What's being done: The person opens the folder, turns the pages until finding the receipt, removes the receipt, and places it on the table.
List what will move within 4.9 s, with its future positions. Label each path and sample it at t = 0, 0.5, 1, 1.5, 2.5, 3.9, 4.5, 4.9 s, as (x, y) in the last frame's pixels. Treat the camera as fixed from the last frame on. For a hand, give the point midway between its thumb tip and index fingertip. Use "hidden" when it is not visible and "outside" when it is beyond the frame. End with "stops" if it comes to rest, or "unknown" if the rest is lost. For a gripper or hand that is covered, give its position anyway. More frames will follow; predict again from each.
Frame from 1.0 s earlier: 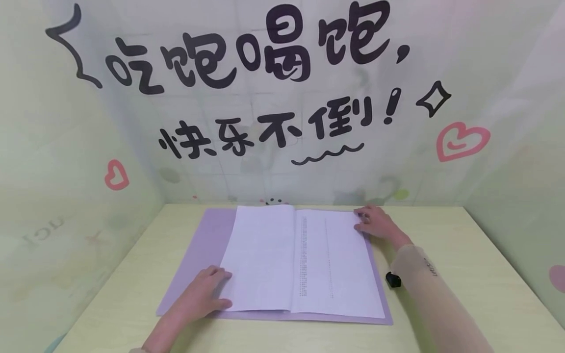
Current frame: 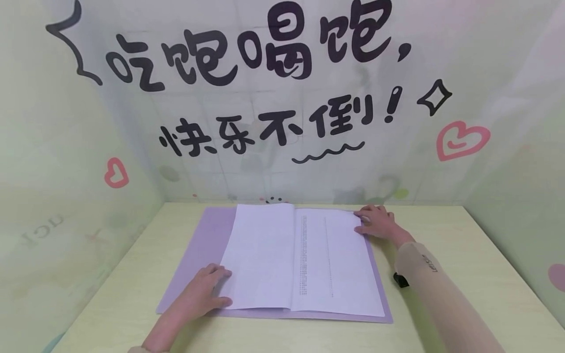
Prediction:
white printed page: (334, 260) (335, 260) (334, 258) (335, 254) (317, 241) (261, 249) (253, 254) (255, 259)
right hand: (346, 220) (346, 219) (348, 214) (345, 210) (313, 177) (246, 193) (236, 214) (238, 225)

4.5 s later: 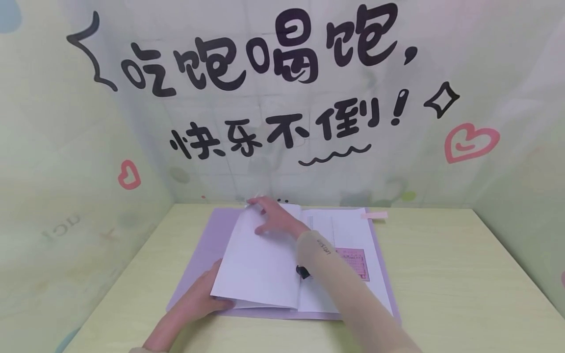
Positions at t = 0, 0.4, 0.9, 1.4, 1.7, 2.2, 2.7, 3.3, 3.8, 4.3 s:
left hand: (226, 280) (225, 281) (226, 280) (227, 286) stops
right hand: (244, 215) (246, 226) (246, 232) (245, 238) (246, 242) (247, 242) (247, 242) (248, 240) (265, 227) (292, 228)

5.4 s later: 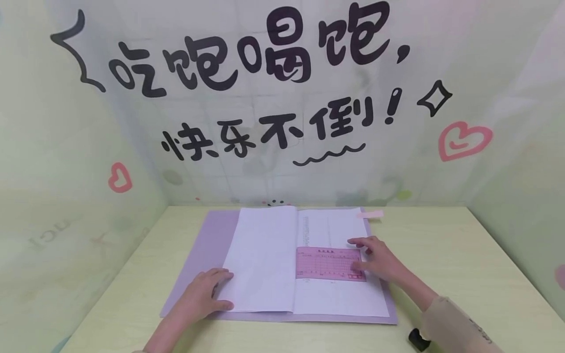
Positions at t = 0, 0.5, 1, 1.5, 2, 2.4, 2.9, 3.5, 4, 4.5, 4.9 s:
pink receipt: (330, 264) (330, 264) (330, 264) (329, 264) (329, 262) (331, 261) (334, 260) (344, 261) (366, 252) (388, 248) (406, 253)
right hand: (342, 255) (349, 262) (349, 265) (348, 265) (348, 261) (348, 261) (352, 257) (363, 254) (385, 245) (407, 242) (425, 249)

